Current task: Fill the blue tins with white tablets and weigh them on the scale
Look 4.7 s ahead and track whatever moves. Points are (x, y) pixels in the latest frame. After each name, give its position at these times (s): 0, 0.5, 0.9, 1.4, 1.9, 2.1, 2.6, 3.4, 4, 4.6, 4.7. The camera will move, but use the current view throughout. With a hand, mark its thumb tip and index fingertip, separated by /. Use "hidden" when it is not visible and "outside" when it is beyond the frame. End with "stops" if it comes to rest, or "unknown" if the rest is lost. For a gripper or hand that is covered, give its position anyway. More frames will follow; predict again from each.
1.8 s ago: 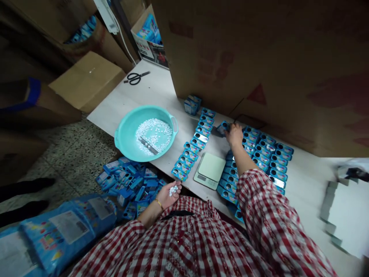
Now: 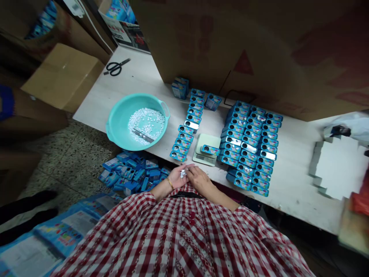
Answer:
blue tin: (210, 151) (210, 151) (210, 151) (210, 151) (210, 151) (210, 151) (210, 151) (209, 150) (211, 107) stops
handful of white tablets: (183, 173) (184, 174) (187, 166) (186, 170) (186, 173) (189, 171) (184, 170) hidden hidden hidden hidden
left hand: (187, 164)/(194, 163) (188, 165)/(195, 164) (190, 157)/(197, 158) (188, 164)/(196, 166) (191, 166)/(194, 168) (191, 163)/(196, 164) (187, 162)/(192, 163) (193, 168)/(194, 166) (187, 167)/(187, 165) (195, 167)/(195, 165) (196, 168)/(197, 166)
right hand: (188, 177)/(183, 171) (187, 176)/(184, 174) (208, 151)/(205, 149) (187, 179)/(182, 172) (189, 178)/(185, 176) (202, 161)/(198, 159) (221, 153)/(216, 150) (207, 161)/(204, 152) (214, 109)/(212, 103) (229, 166)/(226, 162) (230, 168)/(226, 165)

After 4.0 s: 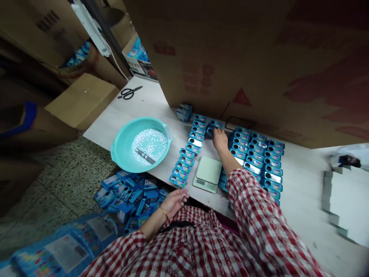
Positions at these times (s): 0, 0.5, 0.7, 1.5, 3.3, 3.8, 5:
blue tin: hidden (231, 195) (229, 192) (208, 177) (208, 169) (214, 169) (209, 172)
handful of white tablets: hidden hidden hidden (183, 198) hidden (195, 176) (179, 201)
left hand: (186, 195)/(186, 192) (194, 195)/(195, 193) (195, 197)/(196, 194) (185, 196)/(188, 194) (201, 168)/(205, 169) (196, 169)/(199, 168) (185, 192)/(190, 192)
right hand: (214, 134)/(213, 128) (230, 196)/(227, 190) (232, 198)/(227, 194) (228, 185)/(234, 176) (199, 187)/(191, 183) (217, 173)/(214, 163) (185, 206)/(182, 202)

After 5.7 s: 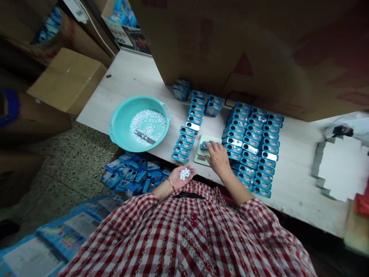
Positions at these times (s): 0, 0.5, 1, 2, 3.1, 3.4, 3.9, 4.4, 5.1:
blue tin: (209, 146) (212, 113) stops
blue tin: (233, 155) (231, 155) (230, 155) (209, 149) stops
handful of white tablets: (184, 174) (178, 173) (185, 172) (183, 174) (189, 165) (182, 171) (186, 176) (191, 167) (176, 172)
left hand: (187, 167)/(190, 168) (180, 166)/(182, 166) (188, 165)/(190, 166) (186, 168)/(189, 166) (192, 158)/(197, 156) (185, 164)/(190, 162) (191, 168)/(194, 169) (195, 160)/(200, 160) (178, 166)/(182, 164)
right hand: (205, 156)/(204, 148) (216, 116)/(213, 110) (233, 161)/(229, 158) (236, 155)/(234, 150) (207, 150)/(204, 148) (223, 153)/(220, 151) (191, 177)/(187, 172) (202, 162)/(199, 161) (230, 153)/(228, 151)

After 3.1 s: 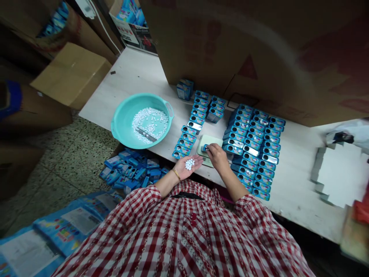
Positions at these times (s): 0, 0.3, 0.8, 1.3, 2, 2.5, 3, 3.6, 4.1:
handful of white tablets: (190, 164) (183, 169) (186, 175) (192, 166) (176, 170) (177, 170) (180, 168) (193, 162) (192, 155)
left hand: (192, 157)/(198, 156) (186, 162)/(191, 161) (191, 167)/(194, 168) (196, 159)/(200, 159) (179, 164)/(182, 162) (180, 164)/(183, 163) (182, 162)/(187, 161) (195, 154)/(201, 153) (192, 148)/(199, 147)
right hand: (208, 150)/(206, 147) (224, 153)/(221, 151) (191, 176)/(187, 171) (203, 161)/(199, 160) (231, 154)/(229, 151) (214, 152)/(215, 142) (206, 157)/(206, 148) (196, 163)/(194, 159) (210, 149)/(206, 146)

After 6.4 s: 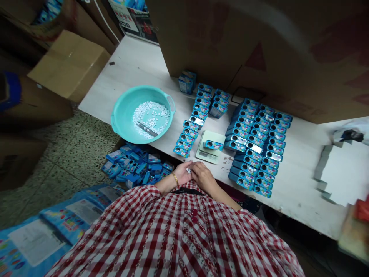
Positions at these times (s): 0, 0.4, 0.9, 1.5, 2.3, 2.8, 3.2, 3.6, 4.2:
right hand: (192, 172)/(188, 168) (208, 152)/(205, 151) (199, 167)/(195, 161) (198, 174)/(195, 172) (204, 167)/(200, 163) (215, 150)/(213, 147) (224, 159)/(221, 155) (198, 173)/(195, 169) (214, 143)/(214, 135)

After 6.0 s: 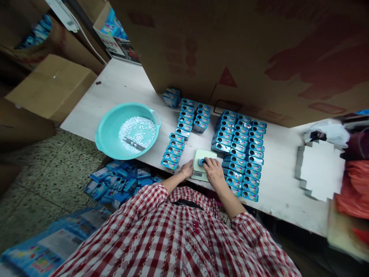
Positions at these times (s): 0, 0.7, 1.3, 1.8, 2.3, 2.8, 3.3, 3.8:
handful of white tablets: hidden (188, 183) (184, 167) (187, 168) hidden hidden hidden hidden
left hand: (195, 167)/(196, 161) (190, 175)/(194, 180) (183, 160)/(188, 162) (187, 161)/(192, 164) (202, 167)/(206, 165) (184, 151)/(187, 146) (143, 133)/(127, 125) (136, 130)/(133, 130)
right hand: (207, 167)/(203, 164) (198, 188)/(195, 185) (213, 169)/(218, 157) (214, 164)/(212, 162) (214, 166)/(211, 163) (220, 177)/(216, 172) (216, 192)/(215, 187) (206, 202)/(203, 197)

